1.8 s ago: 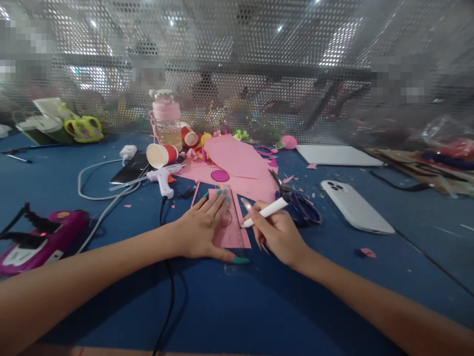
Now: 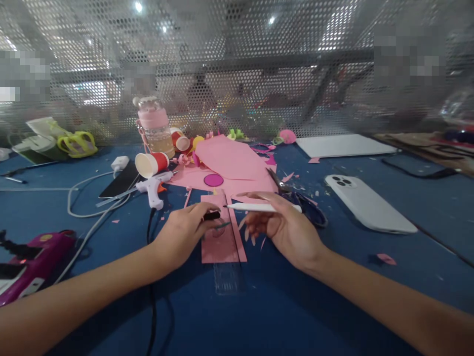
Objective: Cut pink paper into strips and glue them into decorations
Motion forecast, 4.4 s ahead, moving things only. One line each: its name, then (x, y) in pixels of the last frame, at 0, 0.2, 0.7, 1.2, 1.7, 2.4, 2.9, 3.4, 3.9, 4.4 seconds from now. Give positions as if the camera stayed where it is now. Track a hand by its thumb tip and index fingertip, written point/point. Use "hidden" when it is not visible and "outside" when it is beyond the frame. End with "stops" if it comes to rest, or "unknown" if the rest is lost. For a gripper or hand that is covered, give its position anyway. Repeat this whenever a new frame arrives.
pink paper rectangle: (222, 235) (222, 235) (222, 235) (222, 235) (225, 228) (217, 210) (252, 215) (238, 217) (224, 195) (229, 194)
clear plastic ruler: (223, 239) (223, 239) (223, 239) (223, 239) (218, 235) (178, 206) stops
white marker pen: (263, 208) (259, 209) (252, 236) (272, 298) (270, 191) (250, 190) stops
black marker cap: (212, 216) (212, 218) (210, 226) (237, 193) (255, 170) (245, 180) stops
large blue-handled scissors: (290, 196) (290, 196) (290, 196) (290, 196) (290, 196) (285, 197) (290, 185) (278, 178) (303, 170) (313, 180)
left hand: (214, 216)/(215, 209) (217, 221)/(218, 219) (214, 229)/(215, 231) (241, 287)/(237, 294) (226, 248)/(214, 204) (219, 240)/(227, 227) (215, 241)/(240, 235) (209, 218)/(229, 210) (202, 200)/(202, 178) (200, 214)/(215, 189)
right hand: (269, 193)/(250, 199) (265, 198)/(256, 208) (249, 237)/(274, 261) (281, 285)/(299, 317) (271, 193)/(264, 187) (284, 198)/(302, 193) (288, 193)/(299, 179) (281, 186)/(305, 168) (286, 177)/(279, 175) (373, 161)/(266, 198)

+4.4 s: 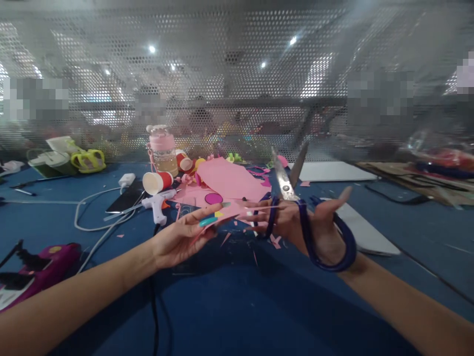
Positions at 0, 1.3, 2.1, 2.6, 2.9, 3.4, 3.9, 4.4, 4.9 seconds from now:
pink paper rectangle: (231, 212) (227, 234) (186, 169) (194, 176) (191, 175) (192, 176) (193, 176) (192, 175) (191, 172)
large blue-handled scissors: (294, 203) (280, 227) (273, 239) (271, 241) (270, 242) stops
left hand: (206, 229)/(219, 207) (231, 242)/(232, 220) (214, 203)/(191, 165) (221, 211)/(193, 170) (221, 215)/(194, 170) (223, 215)/(197, 170) (224, 217)/(198, 171) (221, 217)/(194, 171) (221, 221)/(194, 172)
right hand: (342, 190)/(264, 217) (258, 222)/(262, 228) (246, 235)/(260, 249) (244, 239)/(254, 251) (243, 242)/(253, 254) (242, 242)/(249, 252) (242, 243)/(251, 254) stops

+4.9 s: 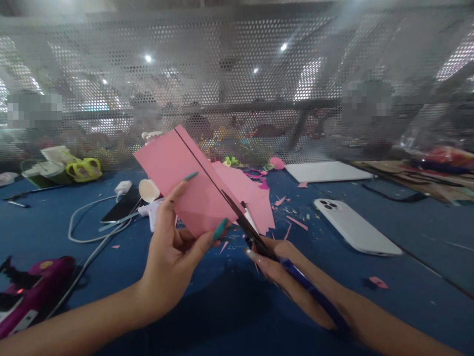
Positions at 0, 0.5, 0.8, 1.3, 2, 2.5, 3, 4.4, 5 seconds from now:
right hand: (242, 248)/(253, 264) (251, 248)/(255, 270) (250, 249)/(255, 270) (242, 251)/(262, 273) (249, 249)/(259, 276) stops

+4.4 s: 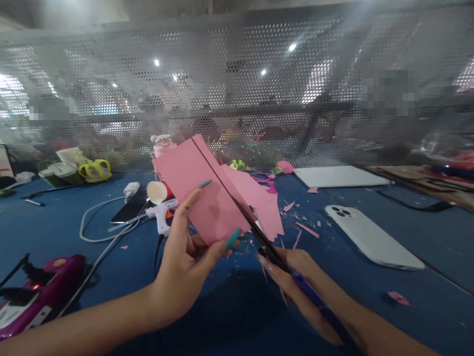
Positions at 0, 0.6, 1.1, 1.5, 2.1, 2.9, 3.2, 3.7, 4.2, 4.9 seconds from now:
pink paper rectangle: (203, 189) (201, 188) (202, 187) (202, 188) (203, 189) (201, 190) (201, 190) (202, 191) (190, 173) (201, 181)
large blue-handled scissors: (282, 263) (284, 265) (283, 264) (283, 265) (283, 265) (280, 265) (276, 260) (274, 259) (240, 222) (247, 225)
left hand: (229, 237)/(203, 189) (231, 240)/(203, 192) (230, 241)/(203, 191) (231, 243)/(202, 192) (231, 241)/(202, 191) (230, 238)/(202, 191) (227, 230)/(202, 193) (224, 230)/(199, 194) (212, 208)/(193, 175) (213, 206)/(200, 179)
right hand: (257, 252)/(270, 281) (256, 255)/(268, 283) (257, 256)/(266, 283) (258, 251)/(276, 284) (257, 253)/(274, 287) (254, 251)/(271, 283) (251, 247)/(269, 276) (247, 250)/(264, 276) (223, 217)/(233, 240) (230, 219)/(239, 240)

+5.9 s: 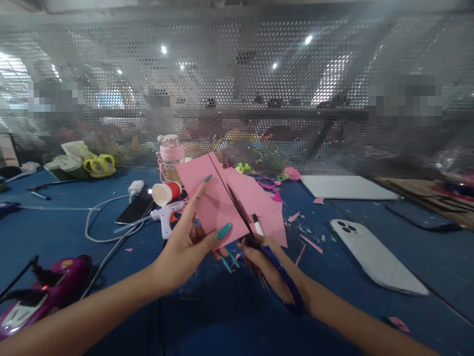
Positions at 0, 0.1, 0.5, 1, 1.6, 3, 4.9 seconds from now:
pink paper rectangle: (214, 199) (214, 199) (214, 200) (213, 201) (215, 200) (217, 202) (199, 197)
large blue-handled scissors: (258, 243) (258, 243) (259, 244) (259, 245) (260, 246) (260, 247) (277, 243)
left hand: (231, 229)/(202, 183) (232, 229)/(204, 183) (232, 233)/(206, 184) (230, 237)/(203, 186) (231, 238)/(201, 185) (231, 238)/(202, 186) (202, 198)/(202, 180)
right hand: (238, 242)/(246, 256) (238, 242)/(245, 254) (239, 241)/(244, 253) (241, 241)/(246, 254) (241, 243)/(245, 255) (242, 241)/(246, 258) (258, 244)/(275, 274)

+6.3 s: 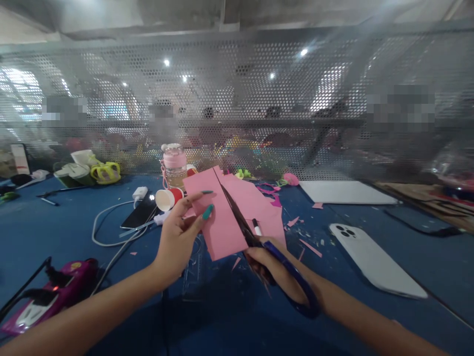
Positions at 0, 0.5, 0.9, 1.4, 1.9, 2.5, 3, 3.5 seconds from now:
left hand: (211, 211)/(204, 195) (215, 213)/(207, 197) (216, 216)/(208, 199) (217, 214)/(210, 197) (218, 218)/(210, 201) stops
right hand: (244, 246)/(253, 266) (243, 247)/(248, 265) (243, 246)/(255, 266) (243, 248)/(251, 257) (244, 244)/(249, 253) (242, 247)/(252, 258) (242, 247)/(248, 254) (240, 245)/(240, 250)

